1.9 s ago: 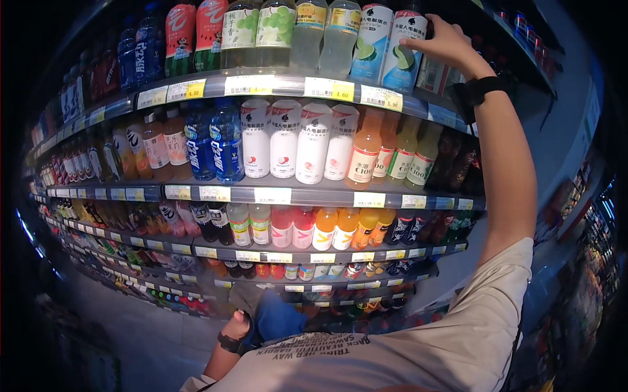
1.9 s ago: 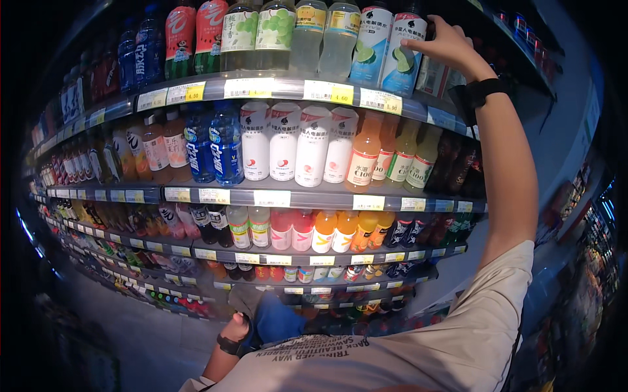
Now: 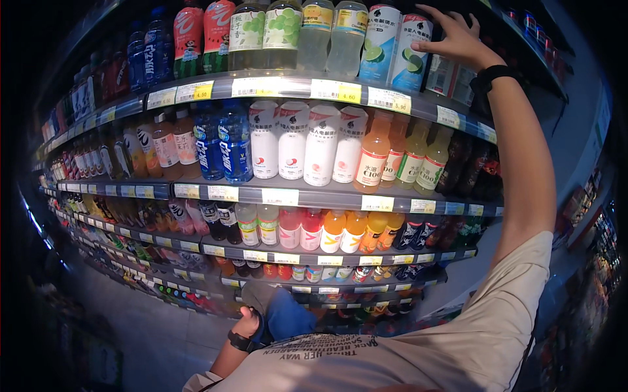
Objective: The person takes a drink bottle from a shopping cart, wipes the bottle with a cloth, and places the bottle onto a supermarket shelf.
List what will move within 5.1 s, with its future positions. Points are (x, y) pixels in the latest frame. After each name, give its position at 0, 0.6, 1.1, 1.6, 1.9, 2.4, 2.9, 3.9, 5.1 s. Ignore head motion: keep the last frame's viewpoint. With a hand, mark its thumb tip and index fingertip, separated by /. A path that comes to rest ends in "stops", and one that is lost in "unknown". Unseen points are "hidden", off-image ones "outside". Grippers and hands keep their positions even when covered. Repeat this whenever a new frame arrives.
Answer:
blue and grey cloth: (281, 312) (281, 311) (280, 311) (280, 313) hidden hidden hidden (289, 306) (355, 346)
right hand: (422, 51)/(424, 13) (412, 40)/(410, 14) (411, 37)/(410, 9) (410, 22)/(414, 7) (411, 21)/(416, 7) (431, 72)/(411, 13) (431, 69)/(411, 13) (460, 49)/(444, 11) outside

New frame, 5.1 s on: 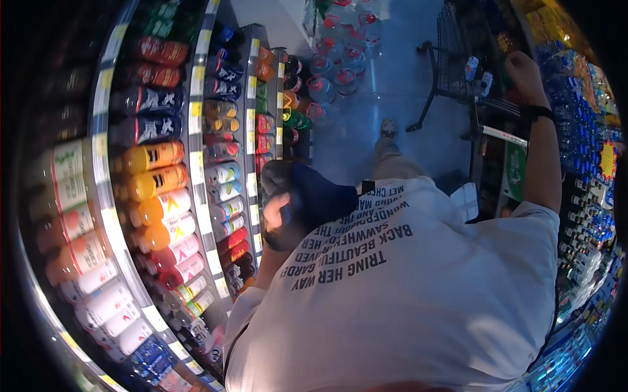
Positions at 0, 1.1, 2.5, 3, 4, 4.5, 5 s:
blue and grey cloth: (306, 201) (463, 25) outside (488, 65) (468, 243) (439, 289) (436, 327)
lime drink bottle with blue and white label: hidden (493, 67) (488, 67) (552, 65) (492, 317) (438, 357) (419, 364)
left hand: (280, 191)/(303, 166) (468, 18)/(469, 32) outside (506, 67)/(498, 79) (483, 267)/(468, 290) (435, 316)/(413, 319) (420, 352)/(401, 344)
right hand: (504, 55)/(506, 53) (498, 99)/(501, 98) (482, 73)/(486, 74) (528, 72)/(542, 78) (482, 302)/(486, 313) (437, 333)/(427, 355) (432, 345)/(417, 359)

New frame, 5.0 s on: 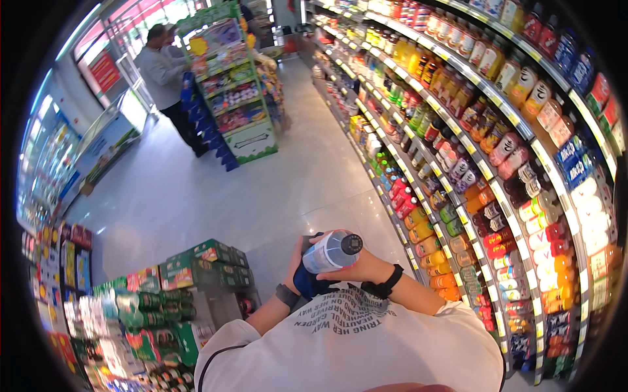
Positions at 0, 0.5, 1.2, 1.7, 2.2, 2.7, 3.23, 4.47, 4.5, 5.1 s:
blue and grey cloth: (308, 279) (329, 236) (399, 237) (456, 254) (446, 258) (398, 234) (396, 192) (441, 216) (441, 219) (407, 185)
lime drink bottle with blue and white label: (331, 252) (363, 232) (436, 250) (481, 276) (481, 275) (448, 253) (426, 243) hidden hidden (407, 228)
left hand: (298, 231)/(333, 234) (343, 206)/(362, 221) (418, 211)/(428, 227) (475, 234)/(478, 248) (473, 241)/(475, 257) (419, 217)/(419, 229) (395, 173)/(406, 186) (399, 231)/(428, 234) (399, 229)/(432, 232) (393, 169)/(424, 159)
right hand: (322, 279)/(318, 240) (343, 237)/(361, 217) (423, 252)/(440, 230) (479, 269)/(486, 253) (460, 272)/(481, 253) (421, 254)/(448, 237) (400, 244)/(422, 234) (405, 235)/(438, 222) (406, 232)/(440, 221) (394, 230)/(419, 214)

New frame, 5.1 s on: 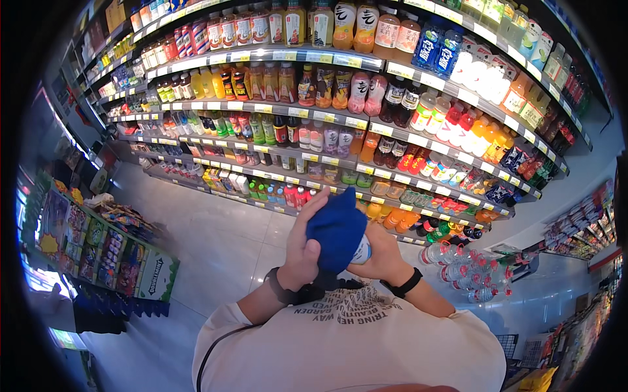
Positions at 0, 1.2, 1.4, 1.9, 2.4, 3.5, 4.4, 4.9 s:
blue and grey cloth: (337, 235) (366, 229) (366, 235) (399, 252) (438, 246) (400, 212) (383, 236) (387, 233)
lime drink bottle with blue and white label: (359, 250) (375, 257) (375, 266) hidden hidden (423, 203) (406, 200) (403, 209)
left hand: (317, 243)/(321, 190) (370, 250)/(370, 226) (347, 246)/(361, 220) (411, 242)/(416, 241) (449, 241)/(449, 234) (398, 195)/(402, 187) (392, 195)/(406, 194) (356, 195)/(390, 180)
right hand: (348, 258)/(353, 226) (363, 264)/(365, 235) (360, 271)/(361, 242) (390, 266)/(387, 242) (426, 245)/(424, 223) (418, 224)/(412, 196) (409, 224)/(402, 182) (417, 225)/(416, 175)

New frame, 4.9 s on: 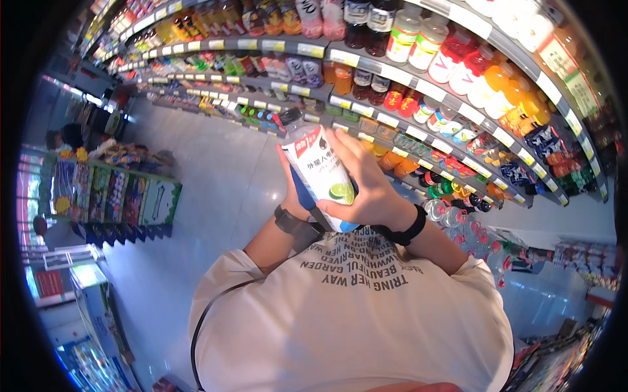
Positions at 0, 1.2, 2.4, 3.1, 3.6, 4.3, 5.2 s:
blue and grey cloth: (304, 194) (249, 151) (268, 195) (256, 173) (244, 160) (277, 168) (253, 161)
lime drink bottle with blue and white label: (320, 171) (270, 145) (265, 168) (266, 155) (255, 139) (278, 139) (297, 159)
left hand: (275, 143)/(321, 126) (211, 126)/(246, 103) (221, 174)/(242, 134) (208, 151)/(262, 116) (201, 126)/(243, 91) (238, 143)/(285, 111) (211, 154)/(255, 117)
right hand: (325, 200)/(330, 129) (309, 179)/(321, 132) (311, 168)/(306, 141) (300, 193)/(313, 153) (286, 170)/(312, 125) (305, 183)/(325, 117) (356, 142)/(331, 142)

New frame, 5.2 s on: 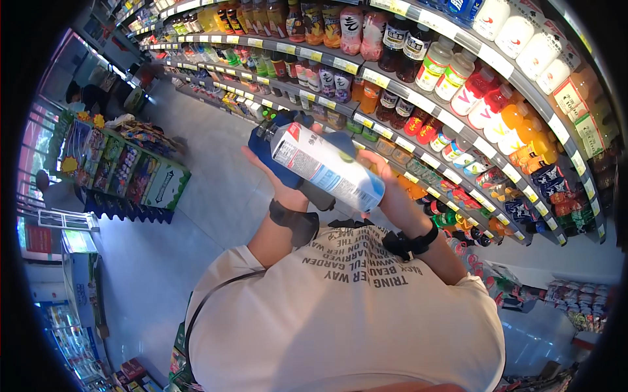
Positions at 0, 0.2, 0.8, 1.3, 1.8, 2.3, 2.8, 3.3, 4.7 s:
blue and grey cloth: (280, 162) (265, 147) (284, 159) (319, 162) (355, 158) (336, 154) (283, 158) (307, 125) (296, 207)
lime drink bottle with blue and white label: (322, 167) (311, 153) (292, 132) (321, 140) (336, 154) (305, 134) (295, 124) (279, 135) (304, 177)
left hand: (239, 148)/(290, 120) (227, 134)/(286, 102) (252, 117)/(291, 97) (285, 112)/(330, 102) (279, 139)/(326, 107) (260, 145)/(311, 105) (254, 124)/(304, 101) (228, 109)/(276, 82) (266, 171)/(302, 146)
right hand: (379, 159)/(355, 157) (335, 194)/(361, 141) (305, 181)/(338, 137) (356, 180)/(362, 166) (388, 185)/(363, 185) (377, 163)/(350, 168) (317, 182)/(325, 141) (302, 188)/(328, 151) (334, 217)/(334, 160)

